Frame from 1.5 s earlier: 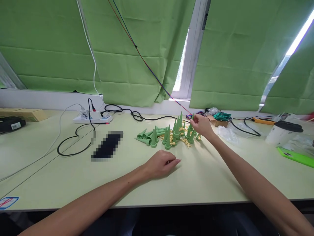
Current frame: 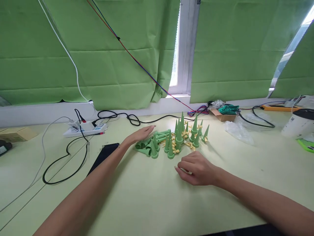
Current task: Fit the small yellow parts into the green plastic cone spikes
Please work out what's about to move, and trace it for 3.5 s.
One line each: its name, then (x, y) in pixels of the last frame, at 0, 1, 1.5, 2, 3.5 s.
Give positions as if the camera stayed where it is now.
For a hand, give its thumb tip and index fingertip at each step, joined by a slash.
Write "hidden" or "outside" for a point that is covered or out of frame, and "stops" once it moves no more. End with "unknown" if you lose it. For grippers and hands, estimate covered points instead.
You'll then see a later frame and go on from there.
left hand: (156, 127)/(157, 128) (157, 125)/(158, 131) (142, 141)/(140, 142) (143, 144)/(143, 146) (144, 142)/(143, 146)
right hand: (178, 168)/(184, 175) (174, 167)/(167, 165) (176, 164)/(167, 160) (176, 165)/(168, 160) (179, 160)/(175, 162)

